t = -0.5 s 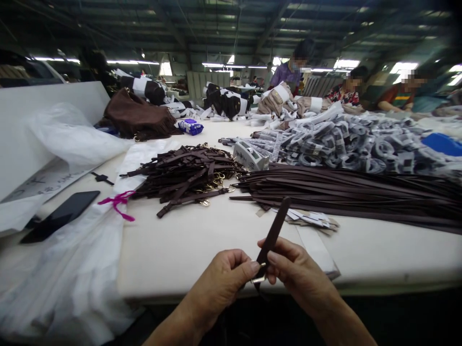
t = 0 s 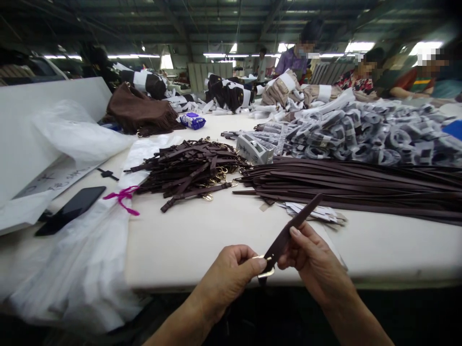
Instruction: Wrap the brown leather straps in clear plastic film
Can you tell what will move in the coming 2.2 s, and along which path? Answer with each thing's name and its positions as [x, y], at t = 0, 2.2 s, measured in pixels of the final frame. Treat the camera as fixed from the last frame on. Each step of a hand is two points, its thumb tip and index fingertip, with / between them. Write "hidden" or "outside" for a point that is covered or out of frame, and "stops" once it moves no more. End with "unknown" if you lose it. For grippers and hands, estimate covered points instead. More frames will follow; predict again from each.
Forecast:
brown leather strap with gold buckle: [276, 250] [269, 240]
left hand: [268, 260]/[259, 271] [275, 246]/[261, 228]
right hand: [289, 229]/[286, 230] [301, 242]/[288, 249]

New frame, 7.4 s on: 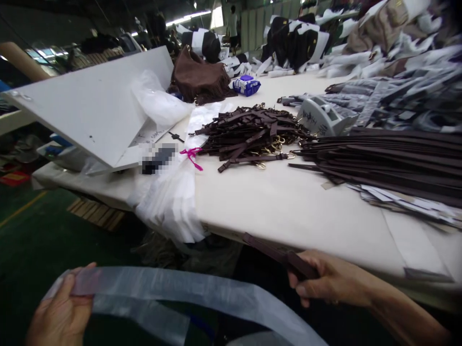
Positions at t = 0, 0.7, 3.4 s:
brown leather strap with gold buckle: [292, 262] [272, 294] hidden
long clear plastic sleeve: hidden [172, 310] [283, 284]
right hand: [298, 293]/[294, 289] [284, 331]/[282, 323] unknown

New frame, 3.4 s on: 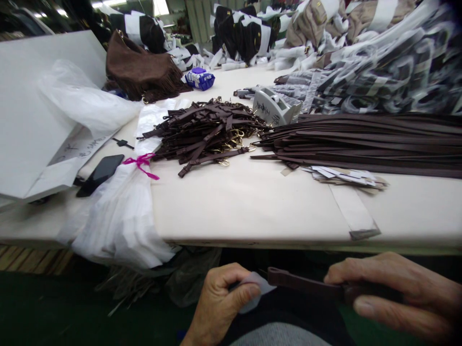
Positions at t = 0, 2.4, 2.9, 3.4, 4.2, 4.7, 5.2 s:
brown leather strap with gold buckle: hidden [319, 311] [297, 278] [298, 289] [285, 304] [293, 297] [289, 302]
long clear plastic sleeve: [254, 288] [266, 307] [282, 289] [276, 300] [273, 308] [274, 306] [277, 306]
left hand: [259, 287]/[259, 292] [292, 312]/[296, 308] [276, 283]/[284, 286] [299, 322]/[278, 272] [295, 341]/[290, 307] [284, 322]/[275, 329] [297, 325]/[288, 317]

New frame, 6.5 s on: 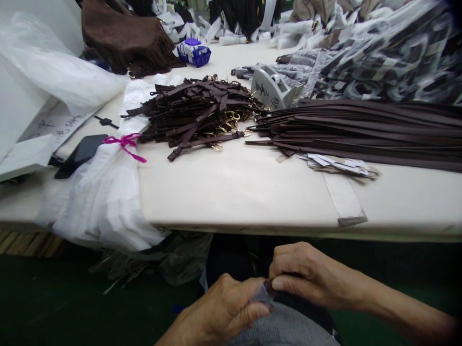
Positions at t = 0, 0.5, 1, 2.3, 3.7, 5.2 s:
brown leather strap with gold buckle: [270, 286] [267, 282] [272, 286] [243, 287] [236, 276] [212, 256]
long clear plastic sleeve: [262, 294] [260, 287] [257, 290] [233, 289] [224, 281] [163, 279]
left hand: [267, 313]/[270, 310] [266, 296]/[269, 284] [270, 299]/[271, 310] [253, 303]/[239, 301] [239, 307]/[231, 261] [195, 288]/[190, 281]
right hand: [276, 287]/[278, 294] [268, 283]/[274, 291] [279, 288]/[280, 293] [250, 293]/[249, 293] [241, 279]/[240, 281] [228, 254]/[229, 241]

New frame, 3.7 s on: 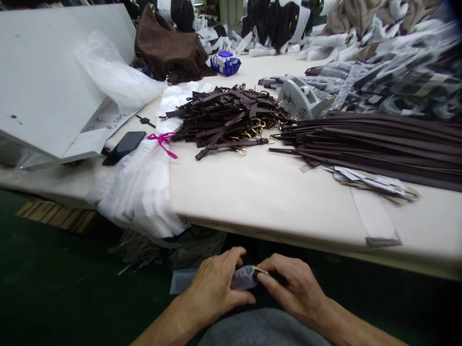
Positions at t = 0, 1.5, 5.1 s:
brown leather strap with gold buckle: [254, 275] [243, 247] hidden
long clear plastic sleeve: [242, 278] [197, 261] hidden
left hand: [256, 305]/[249, 260] [227, 273]/[219, 267] unknown
right hand: [261, 278]/[259, 280] [260, 247]/[262, 235] unknown

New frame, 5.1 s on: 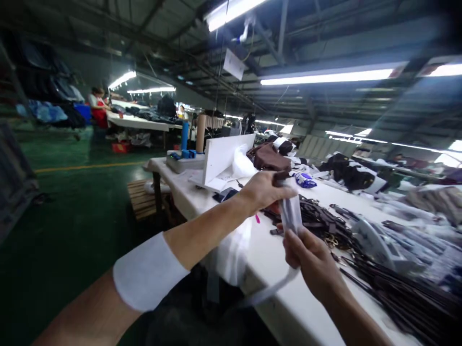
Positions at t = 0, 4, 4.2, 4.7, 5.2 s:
brown leather strap with gold buckle: [287, 197] [369, 290] [331, 265] [291, 234] [332, 293]
long clear plastic sleeve: [291, 221] [374, 294] [331, 265] [291, 234] [332, 293]
left hand: [302, 190]/[297, 191] [336, 277]/[321, 298] [318, 267]/[314, 300] [306, 210]/[322, 222] [343, 327]/[333, 303]

